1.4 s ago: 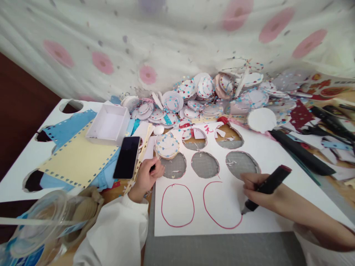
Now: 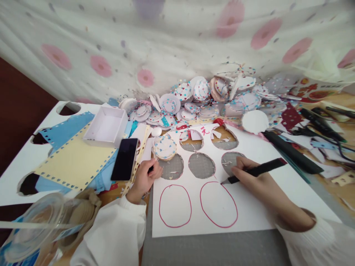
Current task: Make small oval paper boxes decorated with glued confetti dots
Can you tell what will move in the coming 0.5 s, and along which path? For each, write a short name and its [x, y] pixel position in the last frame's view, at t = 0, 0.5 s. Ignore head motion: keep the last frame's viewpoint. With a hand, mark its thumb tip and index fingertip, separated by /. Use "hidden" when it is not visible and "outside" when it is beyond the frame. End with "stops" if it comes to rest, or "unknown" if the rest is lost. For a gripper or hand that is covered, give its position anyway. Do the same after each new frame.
black marker with red ink: [255, 171] [263, 176]
left hand: [155, 158]/[147, 175] [154, 163]/[157, 174]
right hand: [231, 165]/[245, 176] [238, 165]/[239, 166]

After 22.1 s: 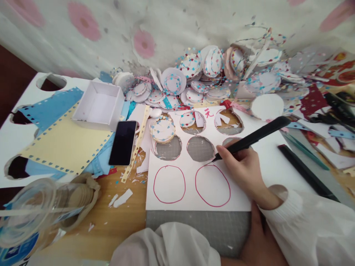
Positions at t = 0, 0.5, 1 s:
black craft knife: [252, 138] [260, 142] [270, 150]
right hand: [217, 146]/[223, 153] [220, 148]/[226, 157] [223, 149]/[230, 158]

